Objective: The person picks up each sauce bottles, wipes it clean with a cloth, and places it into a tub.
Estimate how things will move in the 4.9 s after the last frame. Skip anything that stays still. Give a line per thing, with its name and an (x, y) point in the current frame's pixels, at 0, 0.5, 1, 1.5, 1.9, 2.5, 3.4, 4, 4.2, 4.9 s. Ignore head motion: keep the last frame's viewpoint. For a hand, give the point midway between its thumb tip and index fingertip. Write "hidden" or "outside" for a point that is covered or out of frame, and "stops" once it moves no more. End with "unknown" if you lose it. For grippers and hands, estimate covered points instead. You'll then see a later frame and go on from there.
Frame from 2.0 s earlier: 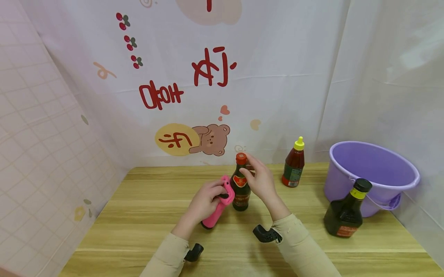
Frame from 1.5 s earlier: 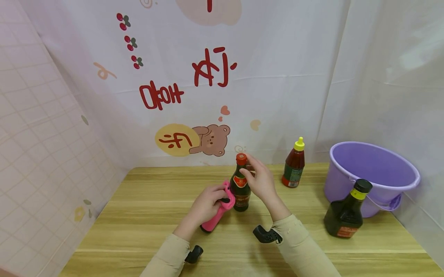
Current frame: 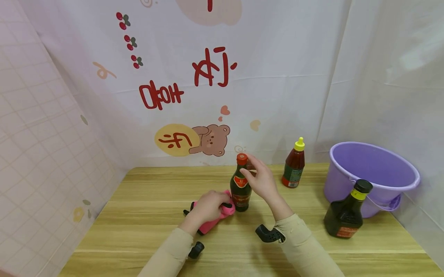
pink handheld cleaning tool: (216, 216) (209, 213) (209, 207) (211, 207) (215, 207) (218, 207) (231, 210) (238, 211) stops
dark green bottle with red cap: (241, 185) (241, 185) (241, 185) (241, 185) (242, 186) (251, 184) (318, 144) (382, 127) (392, 129) (387, 159)
left hand: (225, 208) (215, 204) (214, 197) (216, 198) (220, 198) (221, 197) (235, 201) (241, 203) stops
right hand: (242, 163) (242, 160) (240, 159) (240, 160) (241, 161) (254, 159) (338, 106) (412, 80) (425, 83) (404, 130)

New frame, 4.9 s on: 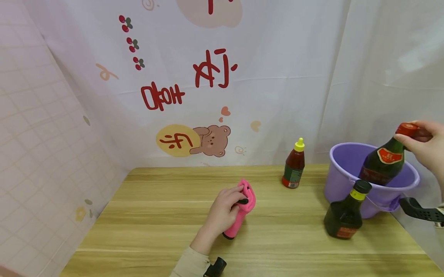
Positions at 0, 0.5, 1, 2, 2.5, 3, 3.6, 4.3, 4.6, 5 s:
pink handheld cleaning tool: (240, 212) (242, 214) (242, 214) (245, 216) (244, 215) (244, 215) (240, 213) (230, 207) (225, 203) (220, 200)
dark green bottle with red cap: (386, 160) (386, 171) (387, 176) stops
dark bottle with black cap and yellow neck band: (345, 213) (345, 213) (345, 213) (345, 213) (345, 213) (345, 213) (345, 212) (305, 200) (282, 197) (255, 194)
left hand: (242, 204) (245, 205) (245, 206) (248, 207) (247, 207) (247, 206) (244, 205) (232, 198) (226, 194) (220, 192)
right hand: (403, 131) (405, 147) (405, 157) (407, 153) (399, 158) (365, 181) (358, 188) (313, 177) (290, 172) (256, 171)

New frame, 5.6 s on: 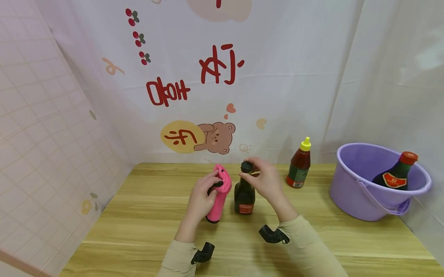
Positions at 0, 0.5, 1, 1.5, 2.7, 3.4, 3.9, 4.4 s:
pink handheld cleaning tool: (220, 195) (220, 196) (223, 191) (230, 188) (222, 206) (220, 210) (219, 213) (219, 215)
left hand: (219, 187) (219, 186) (222, 183) (232, 180) (226, 197) (224, 202) (224, 205) (225, 209)

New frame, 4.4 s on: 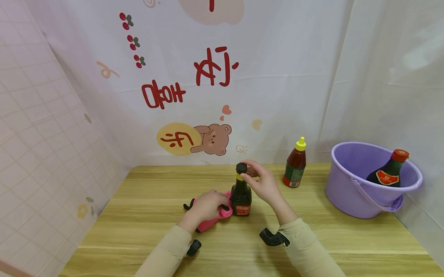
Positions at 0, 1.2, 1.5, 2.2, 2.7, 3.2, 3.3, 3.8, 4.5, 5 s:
pink handheld cleaning tool: (216, 216) (221, 187) (225, 189) (221, 201) (218, 206) (216, 211) (216, 212) (216, 215) (216, 218) (213, 218)
left hand: (222, 210) (223, 179) (228, 181) (228, 192) (224, 198) (222, 202) (222, 204) (224, 207) (224, 212) (220, 210)

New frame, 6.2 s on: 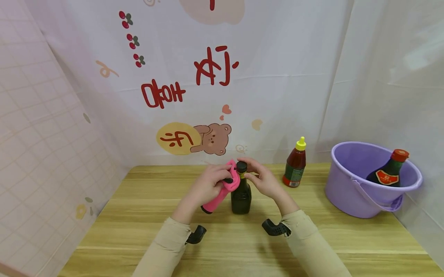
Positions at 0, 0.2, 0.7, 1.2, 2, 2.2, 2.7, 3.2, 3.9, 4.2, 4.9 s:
pink handheld cleaning tool: (222, 192) (223, 191) (221, 200) (218, 206) (217, 213) (217, 214) (217, 215) (212, 202) (223, 187) (224, 190) (225, 195)
left hand: (227, 182) (227, 183) (227, 192) (222, 197) (221, 205) (221, 207) (225, 210) (217, 194) (228, 177) (229, 180) (230, 185)

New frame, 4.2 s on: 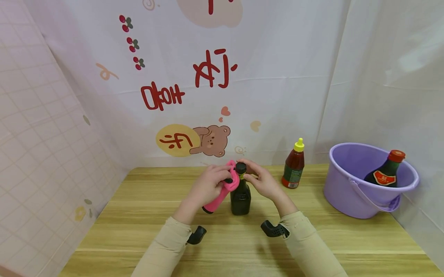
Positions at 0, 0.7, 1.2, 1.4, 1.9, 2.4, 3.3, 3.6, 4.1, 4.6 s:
pink handheld cleaning tool: (223, 191) (224, 196) (221, 202) (220, 204) (218, 209) (217, 214) (217, 218) (213, 214) (211, 206) (209, 201)
left hand: (228, 181) (229, 186) (227, 193) (225, 195) (223, 199) (222, 206) (223, 211) (218, 206) (216, 197) (215, 192)

